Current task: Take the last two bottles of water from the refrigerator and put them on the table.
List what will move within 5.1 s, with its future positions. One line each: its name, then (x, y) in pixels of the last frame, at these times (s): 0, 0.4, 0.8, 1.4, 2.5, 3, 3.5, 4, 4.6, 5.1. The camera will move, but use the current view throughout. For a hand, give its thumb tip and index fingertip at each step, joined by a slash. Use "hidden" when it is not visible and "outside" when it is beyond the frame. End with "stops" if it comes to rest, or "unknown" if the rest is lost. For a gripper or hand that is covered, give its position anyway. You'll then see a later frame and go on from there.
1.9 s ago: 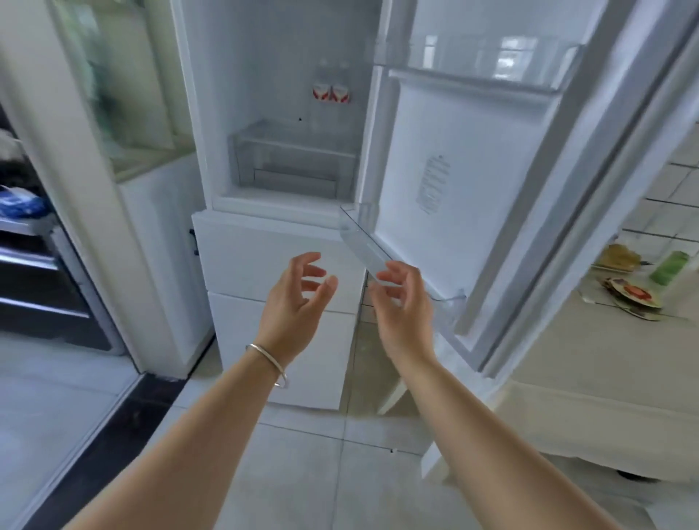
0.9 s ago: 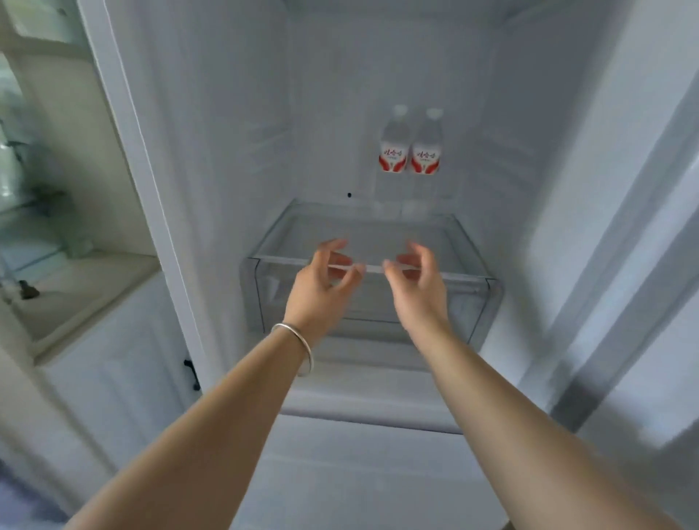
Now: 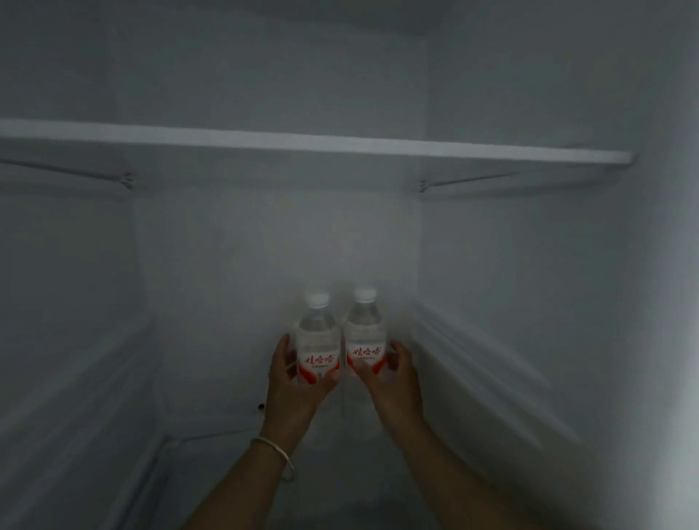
clear water bottle with red and white label: (319, 372) (320, 368) (308, 413) hidden hidden hidden hidden outside outside outside
clear water bottle with red and white label: (365, 364) (364, 363) (379, 399) hidden hidden hidden hidden outside outside outside
left hand: (340, 373)/(294, 334) (352, 371)/(318, 351) (345, 418)/(311, 396) unknown
right hand: (347, 357)/(383, 341) (334, 363)/(366, 355) (346, 392)/(382, 385) unknown

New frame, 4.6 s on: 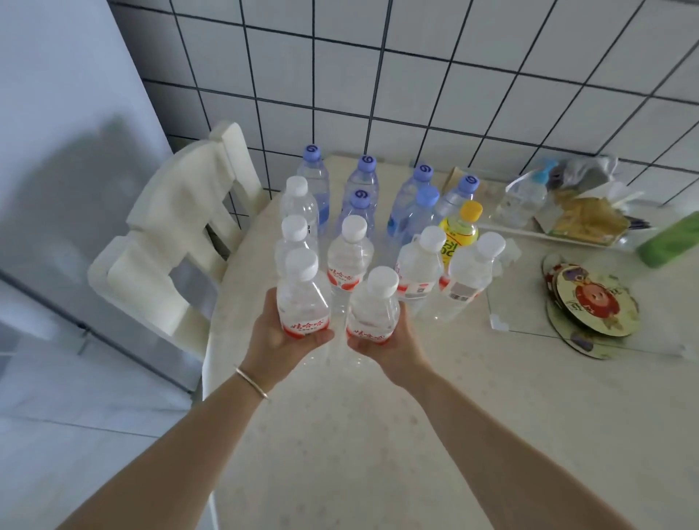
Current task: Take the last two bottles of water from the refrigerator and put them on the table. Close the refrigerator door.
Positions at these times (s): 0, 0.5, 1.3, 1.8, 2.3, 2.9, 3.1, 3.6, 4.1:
clear water bottle with red and white label: (371, 318) (364, 313) (355, 313) (355, 313) (355, 313) (355, 313) (355, 313) hidden hidden
left hand: (331, 334)/(300, 292) (324, 333)/(291, 297) (322, 346)/(279, 286) (205, 428)/(119, 363) unknown
right hand: (340, 342)/(369, 312) (336, 336)/(366, 303) (336, 345)/(382, 294) (278, 440)/(309, 361) unknown

